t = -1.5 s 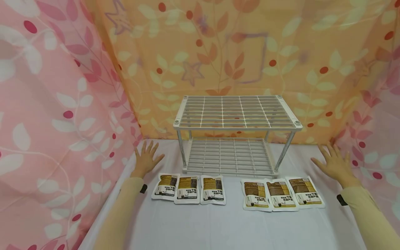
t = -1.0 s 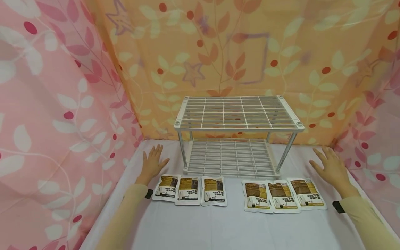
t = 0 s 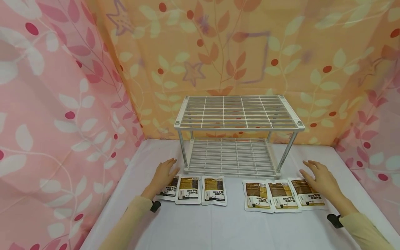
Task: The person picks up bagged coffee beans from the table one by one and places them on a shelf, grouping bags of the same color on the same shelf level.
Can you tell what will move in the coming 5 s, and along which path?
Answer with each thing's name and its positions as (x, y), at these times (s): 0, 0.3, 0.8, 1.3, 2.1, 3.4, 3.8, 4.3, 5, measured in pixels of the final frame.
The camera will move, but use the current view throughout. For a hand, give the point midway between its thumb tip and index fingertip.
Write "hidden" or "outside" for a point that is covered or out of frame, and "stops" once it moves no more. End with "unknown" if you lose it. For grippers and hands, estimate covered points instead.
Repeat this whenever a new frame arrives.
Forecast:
left hand: (176, 165) (180, 168) (187, 172) (198, 175) (220, 185) (243, 193) (248, 195) (248, 196) (246, 198)
right hand: (303, 167) (300, 171) (292, 174) (284, 180) (276, 184) (268, 188) (267, 187) (266, 189) (262, 190)

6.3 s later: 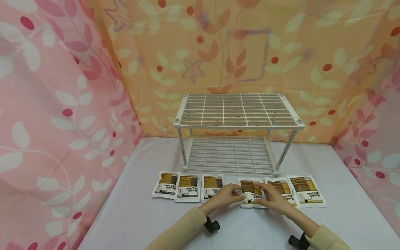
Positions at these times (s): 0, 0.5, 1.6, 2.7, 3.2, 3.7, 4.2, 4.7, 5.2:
white and brown coffee bean bag: (252, 192) (251, 191) (246, 178) (239, 166) (236, 163) (229, 159) (222, 154) (217, 147) (211, 141)
left hand: (244, 194) (244, 195) (238, 183) (230, 173) (227, 171) (222, 169) (215, 166) (210, 161) (203, 156)
right hand: (254, 194) (254, 195) (251, 187) (245, 175) (241, 173) (235, 171) (227, 167) (223, 162) (216, 156)

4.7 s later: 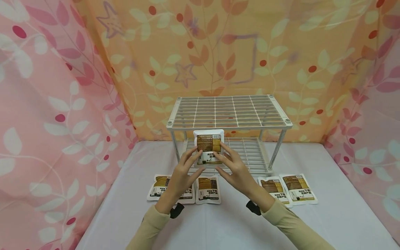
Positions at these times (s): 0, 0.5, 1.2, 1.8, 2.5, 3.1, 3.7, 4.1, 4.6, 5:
white and brown coffee bean bag: (209, 148) (203, 142) (198, 135) (194, 130) (191, 124) (190, 121) (190, 117) stops
left hand: (202, 161) (196, 156) (190, 149) (185, 141) (182, 135) (181, 130) (182, 124) stops
right hand: (214, 162) (208, 156) (202, 148) (197, 141) (193, 135) (192, 129) (193, 124) (194, 122) (192, 123) (195, 124)

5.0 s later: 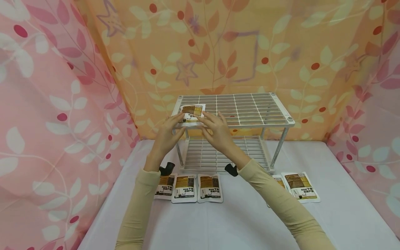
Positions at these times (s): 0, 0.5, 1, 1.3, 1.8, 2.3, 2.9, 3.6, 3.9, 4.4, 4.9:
left hand: (183, 121) (189, 124) (198, 132) (204, 136) (214, 145) (222, 154) (232, 165) (240, 175) (245, 180) (251, 185) (261, 189)
right hand: (197, 122) (207, 125) (216, 133) (223, 136) (236, 143) (244, 149) (253, 157) (263, 163) (267, 166) (276, 170) (283, 174)

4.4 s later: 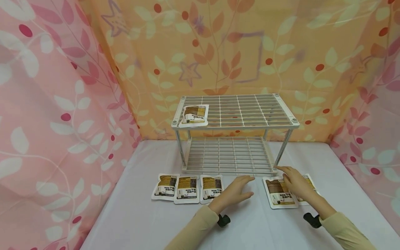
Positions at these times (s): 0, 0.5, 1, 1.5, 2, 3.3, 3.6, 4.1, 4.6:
white and brown coffee bean bag: (280, 192) (280, 192) (280, 192) (280, 191) (279, 191) (272, 189) (267, 184) (259, 177) (253, 175)
left hand: (254, 186) (264, 191) (269, 193) (271, 193) (269, 195) (263, 192) (259, 188) (253, 184) (246, 182)
right hand: (280, 172) (287, 176) (286, 181) (283, 186) (280, 187) (273, 187) (270, 184) (265, 180) (259, 180)

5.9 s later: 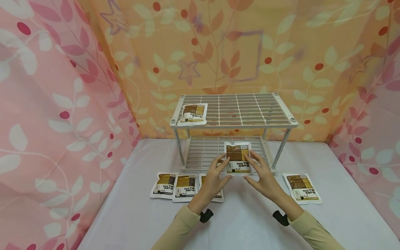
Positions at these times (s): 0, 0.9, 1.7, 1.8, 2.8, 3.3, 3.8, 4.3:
white and brown coffee bean bag: (238, 158) (237, 147) (235, 132) (235, 130) (233, 116) (232, 114) stops
left hand: (231, 168) (228, 160) (228, 147) (228, 144) (228, 128) (227, 124) stops
right hand: (245, 168) (243, 158) (243, 146) (243, 144) (240, 127) (239, 124) stops

